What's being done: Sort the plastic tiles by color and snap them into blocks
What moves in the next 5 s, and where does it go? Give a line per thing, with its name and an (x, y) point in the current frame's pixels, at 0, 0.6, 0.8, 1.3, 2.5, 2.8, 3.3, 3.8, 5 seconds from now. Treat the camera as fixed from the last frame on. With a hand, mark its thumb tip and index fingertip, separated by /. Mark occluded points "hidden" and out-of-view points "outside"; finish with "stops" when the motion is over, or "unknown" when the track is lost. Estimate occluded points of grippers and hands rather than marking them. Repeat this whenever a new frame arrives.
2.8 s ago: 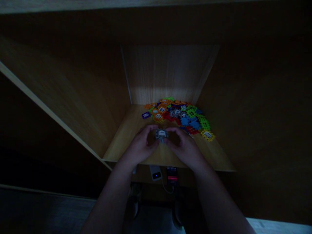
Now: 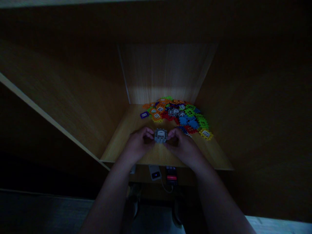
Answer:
left hand: (154, 142)/(154, 135) (157, 146)/(154, 127) (159, 146)/(156, 127) (158, 146)/(157, 129) (158, 145)/(158, 131) (158, 145)/(156, 130) (158, 145)/(156, 129) (157, 145)/(156, 130) (150, 137)/(152, 127)
right hand: (166, 143)/(168, 138) (165, 144)/(168, 132) (165, 144)/(167, 132) (165, 144)/(166, 132) (164, 145)/(165, 132) (165, 145)/(165, 131) (165, 144)/(166, 130) (165, 144)/(166, 130) (174, 133)/(172, 127)

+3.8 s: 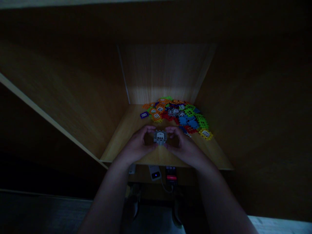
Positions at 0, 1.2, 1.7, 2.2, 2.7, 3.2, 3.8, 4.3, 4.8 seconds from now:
grey tile with white label: (175, 112) (175, 112) (176, 112) (178, 116) (159, 132) (159, 134) (160, 132) (160, 135) (160, 135)
left hand: (157, 145)/(156, 130) (150, 137)/(152, 127) (149, 137)/(152, 129) (148, 134)/(151, 128) (159, 137)/(160, 128) (154, 137)/(155, 134) (154, 137)/(152, 127) (159, 143)/(157, 128) (158, 142)/(157, 127)
right hand: (165, 144)/(166, 130) (174, 133)/(171, 127) (176, 123)/(177, 118) (184, 121)/(184, 117) (169, 140)/(166, 136) (166, 143)/(166, 137) stops

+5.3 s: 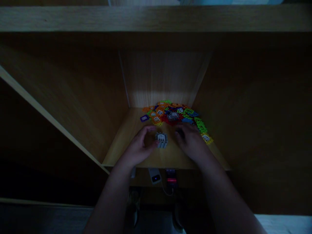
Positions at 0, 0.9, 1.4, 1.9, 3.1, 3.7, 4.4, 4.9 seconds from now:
grey tile with white label: (175, 116) (175, 119) (162, 138) (164, 137) (161, 136) hidden hidden hidden
grey tile with white label: hidden hidden (172, 117) (172, 117) (172, 117) (172, 117) (172, 115) (162, 128)
left hand: (158, 141)/(156, 129) (156, 136)/(156, 128) (159, 139)/(162, 137) (158, 139)/(161, 138) (160, 144)/(158, 130) (160, 144)/(158, 130) (160, 144)/(157, 130) (155, 137)/(155, 127)
right hand: (177, 132)/(174, 127) (179, 122)/(176, 121) (168, 141)/(165, 141) (169, 142)/(169, 139) (164, 142)/(166, 136) (172, 133)/(170, 132) (174, 116)/(172, 115) (165, 131)/(165, 121)

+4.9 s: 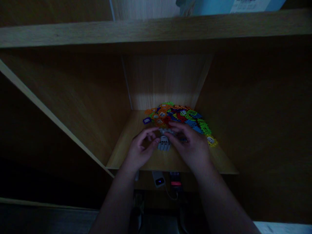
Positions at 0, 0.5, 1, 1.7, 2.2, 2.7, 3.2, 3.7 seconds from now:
grey tile with white label: (166, 131) (159, 144) (164, 144) (165, 138) stops
left hand: (159, 140)/(158, 130) (156, 143)/(158, 142) (159, 143)/(159, 135) (164, 147)/(160, 131) stops
right hand: (168, 133)/(169, 124) (160, 157)/(161, 148) (168, 152)/(168, 145) (167, 143)/(168, 140) (169, 143)/(167, 140) (169, 145)/(168, 137) stops

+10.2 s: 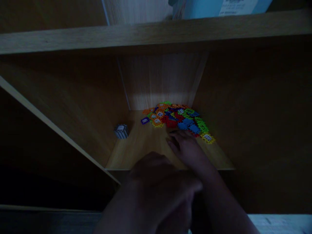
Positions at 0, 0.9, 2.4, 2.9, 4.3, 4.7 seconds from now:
dark blue tile: (171, 136) (154, 131) stops
light blue tile: hidden hidden (180, 136) (178, 132) (166, 140) (166, 140)
right hand: (171, 140)/(170, 137) (173, 138)/(172, 133) (177, 137)/(176, 134) (176, 137)/(178, 131) (168, 145)/(166, 136) (169, 146)/(168, 134)

